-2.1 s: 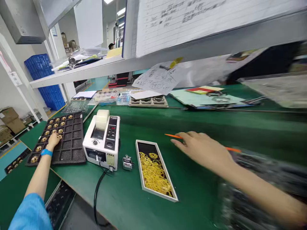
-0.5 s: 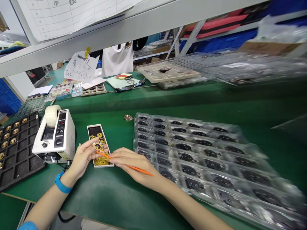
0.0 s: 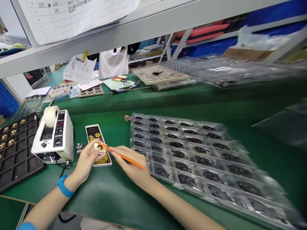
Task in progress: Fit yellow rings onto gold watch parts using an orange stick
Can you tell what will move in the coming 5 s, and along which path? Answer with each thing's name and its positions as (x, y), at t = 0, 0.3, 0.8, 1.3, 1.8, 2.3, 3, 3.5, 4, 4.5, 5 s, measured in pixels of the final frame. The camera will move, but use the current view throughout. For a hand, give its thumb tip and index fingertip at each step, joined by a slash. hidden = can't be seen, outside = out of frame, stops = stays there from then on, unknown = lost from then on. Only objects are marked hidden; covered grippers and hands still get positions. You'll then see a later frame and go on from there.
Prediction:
orange stick: (123, 157) (115, 165) (132, 157) (118, 171) (111, 156) (109, 158) (138, 117) (146, 117) (118, 140) (118, 148) (111, 147)
gold watch case: (100, 148) (98, 148) (97, 152) (97, 155) (102, 156) (87, 144) (88, 143) (89, 145) (97, 146) (103, 150) (102, 152)
round watch dial: hidden hidden hidden hidden hidden hidden hidden hidden (107, 141) (104, 150) (103, 152)
left hand: (101, 149)/(99, 139) (100, 150)/(100, 140) (104, 154)/(102, 147) (103, 154)/(101, 150) (105, 162)/(107, 150) (92, 146)/(86, 138) (93, 146)/(87, 139) (95, 148)/(90, 140) (97, 149)/(97, 140) (103, 154)/(105, 142) (104, 155)/(105, 143)
right hand: (114, 153)/(108, 151) (111, 161)/(102, 158) (126, 152)/(116, 149) (113, 160)/(108, 163) (109, 154)/(106, 155) (112, 160)/(109, 161) (139, 120)/(141, 119) (142, 122)/(142, 123) (110, 138)/(110, 145) (107, 148)/(108, 152) (106, 147)/(104, 150)

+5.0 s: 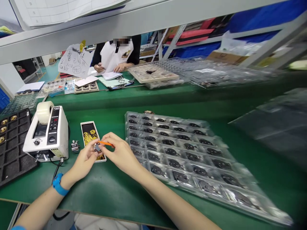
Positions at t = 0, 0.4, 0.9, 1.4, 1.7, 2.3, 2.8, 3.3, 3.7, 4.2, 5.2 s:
orange stick: (106, 144) (102, 147) (101, 151) (111, 156) (111, 156) (110, 154) (108, 157) (108, 157) (115, 153) (111, 151) (107, 152)
left hand: (99, 151)/(100, 140) (98, 148)/(98, 142) (96, 150)/(98, 151) (99, 149)/(96, 148) (97, 151)/(99, 145) (97, 150)/(96, 146) (100, 152)/(93, 151) (91, 150)/(98, 145) (64, 160)/(71, 159) (50, 155)/(51, 161) (96, 150)/(92, 157)
right hand: (101, 144)/(99, 147) (101, 146)/(101, 148) (100, 147)/(99, 148) (102, 150)/(98, 147) (100, 150)/(98, 149) (100, 149)/(99, 150) (99, 151)/(100, 158) (96, 146)/(97, 155) (98, 151)/(103, 156) (101, 153)/(101, 158) (103, 151)/(103, 157)

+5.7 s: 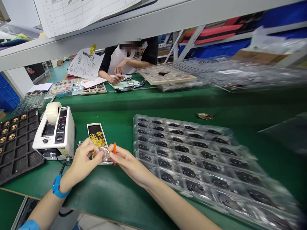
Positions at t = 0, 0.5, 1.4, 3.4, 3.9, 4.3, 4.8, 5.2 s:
orange stick: (115, 153) (113, 154) (109, 167) (121, 125) (127, 129) (164, 139) (133, 156) (131, 161)
gold watch case: (104, 155) (103, 154) (99, 166) (114, 127) (116, 118) stops
gold watch case: (12, 136) (12, 136) (12, 136) hidden (11, 141) (10, 125) (100, 141) (101, 144)
left hand: (102, 152)/(98, 159) (98, 149)/(100, 150) (110, 176)/(111, 161) (16, 157)/(19, 157) (13, 142)/(11, 141) (8, 128)/(8, 127) (103, 141)/(101, 133) (101, 145)/(102, 137)
right hand: (109, 152)/(110, 159) (109, 152)/(109, 158) (105, 164)/(100, 166) (111, 129)/(115, 130) (117, 133)/(121, 130) (154, 136)/(149, 141) (119, 151)/(112, 151) (119, 154)/(112, 154)

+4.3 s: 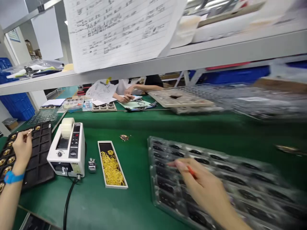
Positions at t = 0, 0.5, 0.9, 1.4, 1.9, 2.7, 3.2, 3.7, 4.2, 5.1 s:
orange stick: (188, 169) (153, 182) (151, 189) (152, 190) (161, 211) (141, 198) (167, 186) (129, 186) (127, 178) (160, 144)
gold watch case: (29, 133) (117, 161) (118, 164) (124, 169) (122, 165) (123, 168) (119, 172) (119, 173) (121, 177) (106, 156)
left hand: (26, 136)/(26, 135) (118, 161)/(115, 153) (115, 165)/(115, 156) (117, 168)/(124, 165) (118, 167)/(116, 157) (123, 171)/(120, 163) (123, 176)/(119, 171) (121, 176)/(119, 167) (118, 181)/(123, 169) (108, 162)/(102, 151)
right hand: (175, 163)/(170, 168) (137, 174)/(128, 174) (136, 178)/(128, 177) (136, 181)/(127, 180) (137, 192)/(130, 189) (132, 184)/(124, 178) (157, 176)/(141, 169) (126, 175)/(123, 176) (128, 176)/(124, 176) (164, 147)/(161, 146)

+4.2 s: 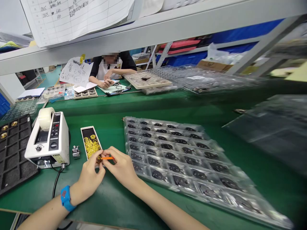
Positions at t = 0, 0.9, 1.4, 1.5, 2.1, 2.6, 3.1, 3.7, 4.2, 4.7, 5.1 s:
orange stick: (106, 158) (132, 123) (125, 124) (121, 132) (114, 148) (109, 150) (104, 153) (117, 166) (116, 163) stops
gold watch case: (99, 160) (85, 143) (91, 147) (94, 148) (100, 152) (100, 153) (95, 154) (96, 153) (99, 157) stops
round watch dial: hidden hidden hidden (114, 134) (101, 152) (100, 153) (95, 153) (96, 152) hidden hidden hidden
left hand: (99, 163)/(103, 151) (89, 147)/(84, 138) (96, 151)/(90, 141) (98, 154)/(93, 143) (103, 156)/(101, 145) (104, 158)/(101, 147) (100, 153)/(96, 149) (98, 154)/(96, 158) (103, 158)/(101, 152) (100, 158)/(103, 154) (103, 157)/(101, 154)
right hand: (107, 157)/(104, 158) (135, 124)/(133, 125) (126, 126)/(125, 129) (117, 132)/(115, 136) (104, 149)/(104, 154) (104, 150)/(103, 153) (101, 152)/(102, 152) (105, 157)/(101, 154) stops

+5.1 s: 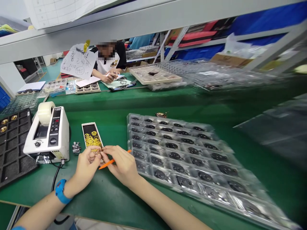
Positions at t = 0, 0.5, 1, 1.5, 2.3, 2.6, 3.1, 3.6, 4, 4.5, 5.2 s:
orange stick: (115, 160) (114, 160) (121, 152) (119, 159) (118, 161) (126, 156) (114, 166) (113, 158) (119, 158) (126, 157) (116, 158)
gold watch case: (99, 155) (98, 154) (99, 153) (100, 155) (99, 155) (98, 155) (99, 159) (98, 155) (100, 152) (107, 149) (103, 158)
left hand: (104, 154)/(101, 151) (101, 155)/(101, 155) (102, 150)/(97, 147) (102, 154)/(101, 150) (101, 157)/(104, 151) (101, 152)/(98, 152) (102, 161)/(96, 158) (104, 154)/(100, 155) (97, 151)/(99, 156) (64, 166)/(71, 162) (74, 160)/(73, 168)
right hand: (104, 153)/(104, 153) (105, 152)/(103, 149) (111, 146)/(109, 149) (107, 153)/(104, 153) (105, 155)/(104, 154) (111, 148)/(110, 149) (104, 160)/(105, 165) (104, 154)/(107, 164) (104, 147)/(106, 160) (107, 155)/(112, 161) (111, 157)/(111, 163)

